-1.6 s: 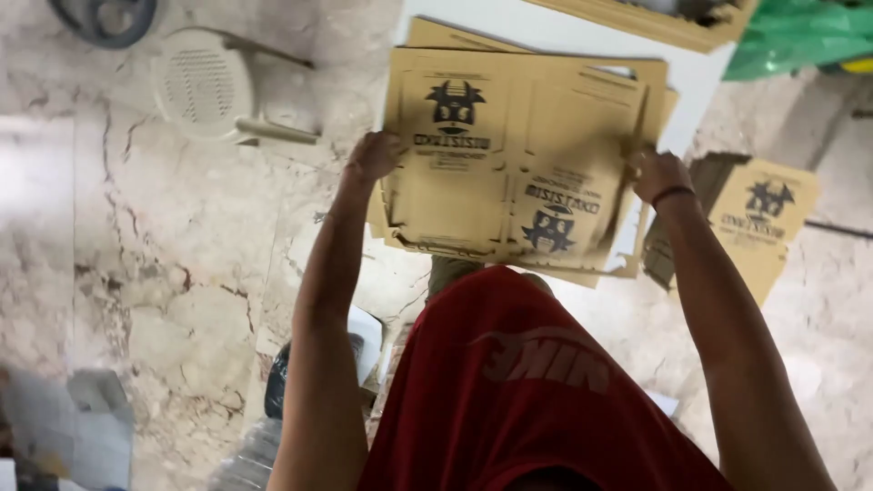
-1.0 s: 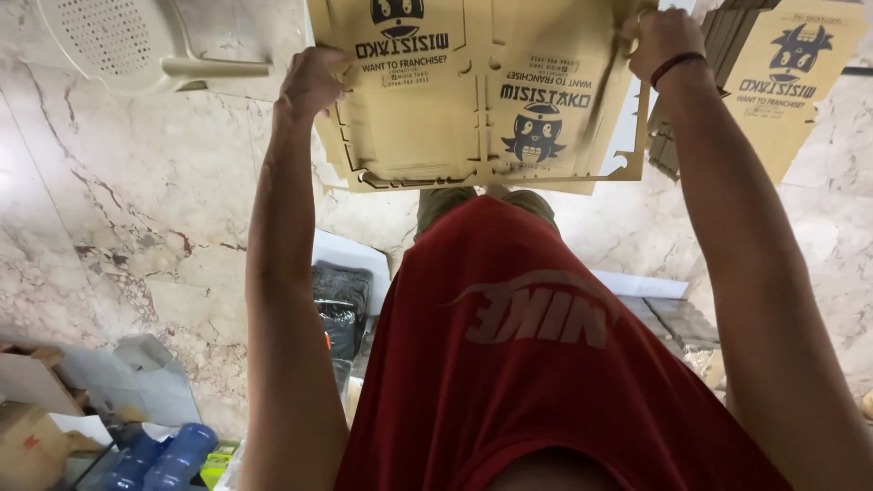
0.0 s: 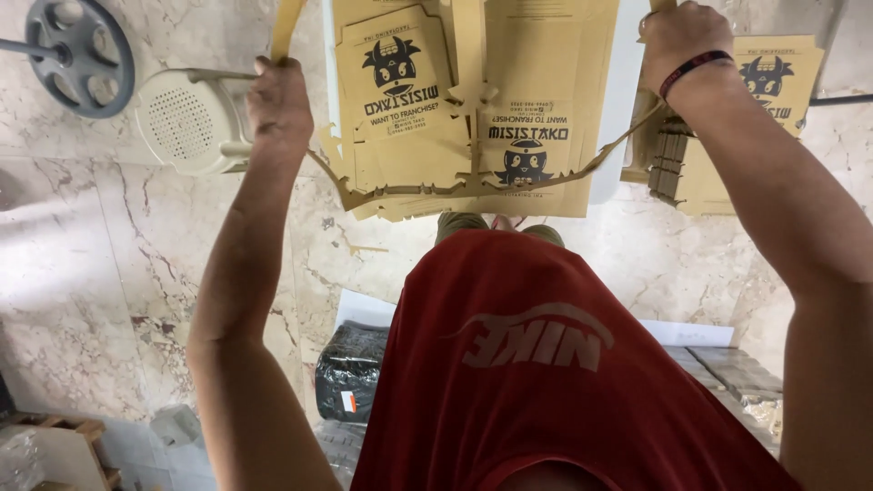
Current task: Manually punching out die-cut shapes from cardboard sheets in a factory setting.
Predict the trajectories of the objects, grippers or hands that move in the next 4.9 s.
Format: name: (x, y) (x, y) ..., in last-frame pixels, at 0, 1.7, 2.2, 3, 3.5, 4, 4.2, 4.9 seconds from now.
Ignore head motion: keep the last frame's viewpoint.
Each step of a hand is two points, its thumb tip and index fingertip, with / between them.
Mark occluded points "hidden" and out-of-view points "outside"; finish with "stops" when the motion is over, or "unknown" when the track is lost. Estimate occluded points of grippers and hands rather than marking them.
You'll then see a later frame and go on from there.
die-cut cardboard border frame: (471, 65) outside outside outside stops
bunch of printed cardboard box cutouts: (404, 112) (404, 112) (404, 112) (408, 112) (413, 110) (515, 121) (622, 139) (736, 116)
left hand: (288, 105)/(276, 76) outside outside (383, 115)/(348, 87) (378, 140)/(373, 131) (471, 143)/(460, 123) (578, 137)/(571, 109) (711, 109)/(688, 71)

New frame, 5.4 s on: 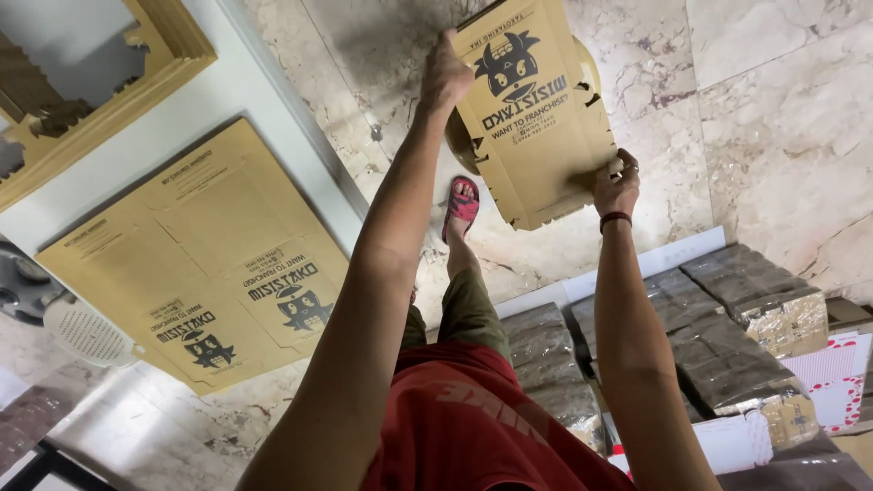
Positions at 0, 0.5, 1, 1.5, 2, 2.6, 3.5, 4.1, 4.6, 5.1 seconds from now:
bunch of printed cardboard box cutouts: (536, 112) (291, 407) stops
printed die-cut cardboard sheets: (198, 256) (198, 256) (257, 260) (219, 271) (219, 262) (220, 269) (202, 284) (229, 268) (228, 261) (232, 257)
left hand: (462, 59)/(465, 39) (319, 250)/(295, 227) (181, 350)/(177, 340) (163, 358)/(166, 350) (176, 353)/(168, 349) (173, 352)/(172, 350) (169, 346)/(168, 343) (169, 346)/(171, 343) (170, 349)/(163, 342) (179, 347)/(172, 341)
right hand: (617, 162)/(626, 149) (532, 230)/(536, 220) (395, 287)/(406, 284) (367, 296)/(390, 305) (377, 297)/(392, 299) (353, 309)/(372, 299) (258, 446)/(282, 452) (325, 354)/(349, 362) (339, 315)/(375, 297) (376, 303)/(396, 291)

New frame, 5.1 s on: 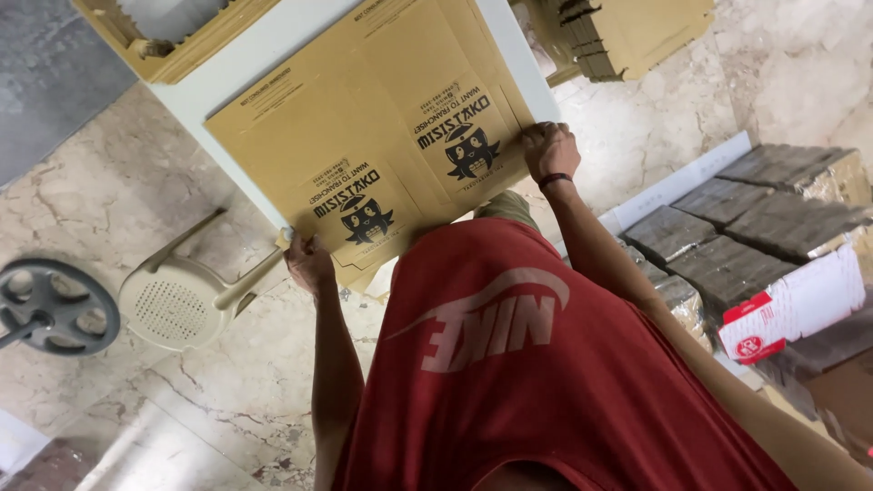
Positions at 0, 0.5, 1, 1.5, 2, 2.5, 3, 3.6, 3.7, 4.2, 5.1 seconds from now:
left hand: (316, 237)/(308, 233) (317, 237)/(307, 235) (315, 235)/(304, 234) (314, 235)/(304, 232) (316, 235)/(305, 232) (316, 233)/(304, 230) (312, 235)/(302, 230) (315, 237)/(296, 240) (312, 238)/(296, 242) (315, 248)/(298, 243) (309, 257)/(307, 250)
right hand: (524, 140)/(539, 129) (532, 132)/(539, 135) (530, 132)/(536, 134) (530, 134)/(540, 133) (536, 137)/(548, 128) (531, 130)/(546, 124) (513, 144)/(520, 154) (524, 150)/(523, 150) (528, 151)/(528, 152) (530, 152)/(526, 148) (544, 131)/(543, 124)

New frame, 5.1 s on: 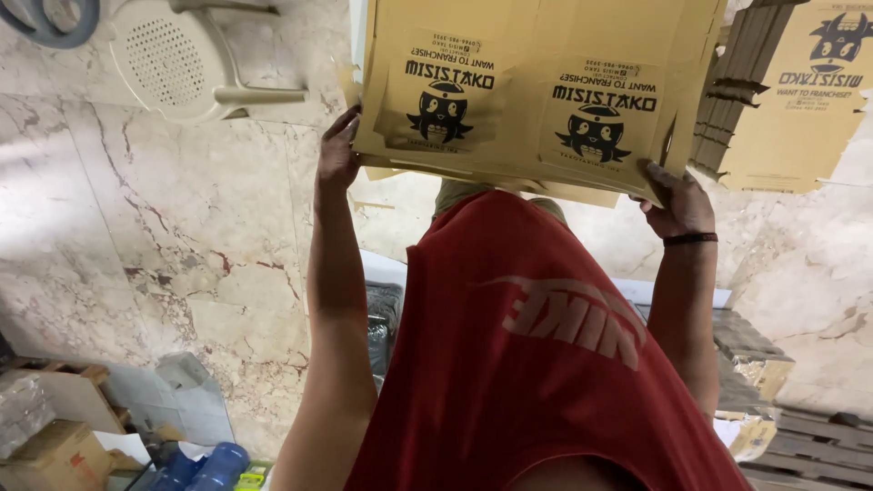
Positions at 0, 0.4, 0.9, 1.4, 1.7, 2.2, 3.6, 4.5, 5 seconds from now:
printed die-cut cardboard sheets: (529, 61) (536, 58) (548, 61) (542, 96) (551, 103) (510, 76) (500, 72) (517, 61) (510, 71)
left hand: (359, 117)/(359, 110) (364, 125)/(366, 109) (352, 89)/(376, 95) (416, 118)/(399, 109) (423, 135)/(415, 129) (381, 118)/(369, 103) (584, 173)/(621, 102) (576, 168)/(618, 104) (569, 158)/(615, 111)
right hand: (650, 171)/(653, 165) (666, 163)/(660, 154) (655, 176)/(655, 172) (627, 198)/(633, 194) (640, 202)/(644, 200) (617, 193)/(610, 204) (606, 194)/(590, 205) (604, 181)/(591, 203) (590, 192)/(580, 199)

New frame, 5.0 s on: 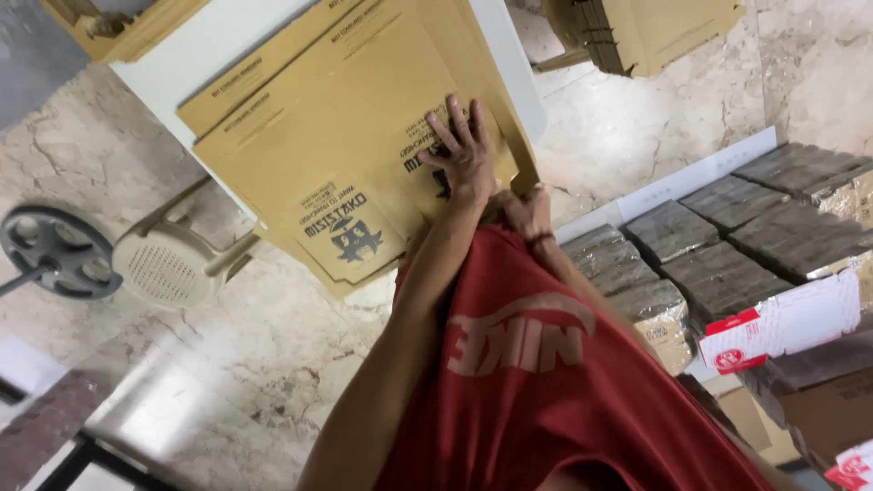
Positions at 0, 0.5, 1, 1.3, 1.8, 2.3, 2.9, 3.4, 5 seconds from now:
printed die-cut cardboard sheets: (362, 139) (360, 141) (359, 144) (362, 140) (362, 131) (368, 136) (352, 108) (359, 129) (384, 170)
left hand: (466, 163)/(472, 104) (467, 153)/(465, 94) (494, 139)/(466, 70) (469, 126)/(460, 67) (485, 67)/(423, 19) (480, 80)/(419, 32) (439, 101)/(416, 28) (449, 92)/(440, 24) unknown
right hand: (497, 185)/(497, 193) (548, 143)/(532, 157) (478, 132)/(488, 142) (498, 109)/(503, 121) (493, 92)/(490, 119) (497, 82)/(491, 117) (501, 55)/(504, 90) (456, 57)/(479, 77) (433, 243)/(439, 243)

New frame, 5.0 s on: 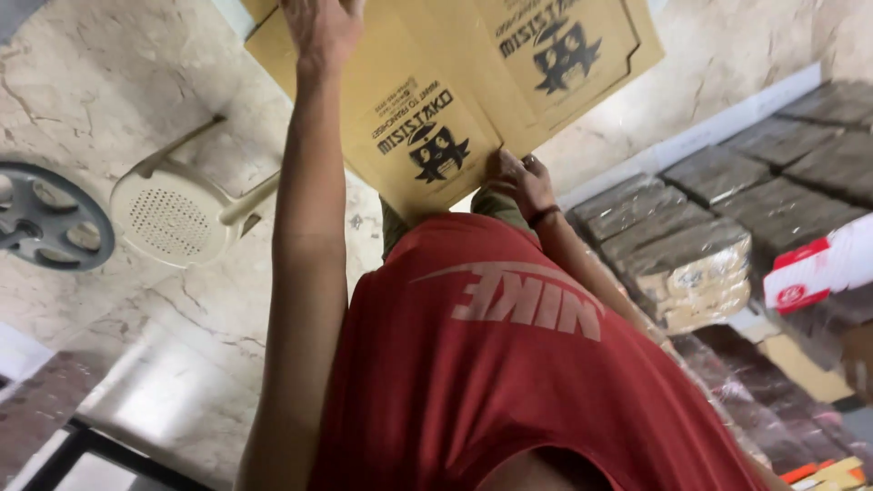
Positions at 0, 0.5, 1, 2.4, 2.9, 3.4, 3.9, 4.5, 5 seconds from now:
printed die-cut cardboard sheets: (461, 68) (451, 76) (463, 92) (451, 71) (450, 51) (442, 48) (428, 47) (397, 45) (435, 63)
right hand: (515, 158)/(519, 159) (515, 138)/(518, 154) (527, 140)/(532, 146) (381, 167)/(410, 176) (373, 156)/(397, 160) (353, 145)/(382, 152) (329, 128)/(366, 146) (313, 151)/(360, 147) (441, 106)/(449, 94)

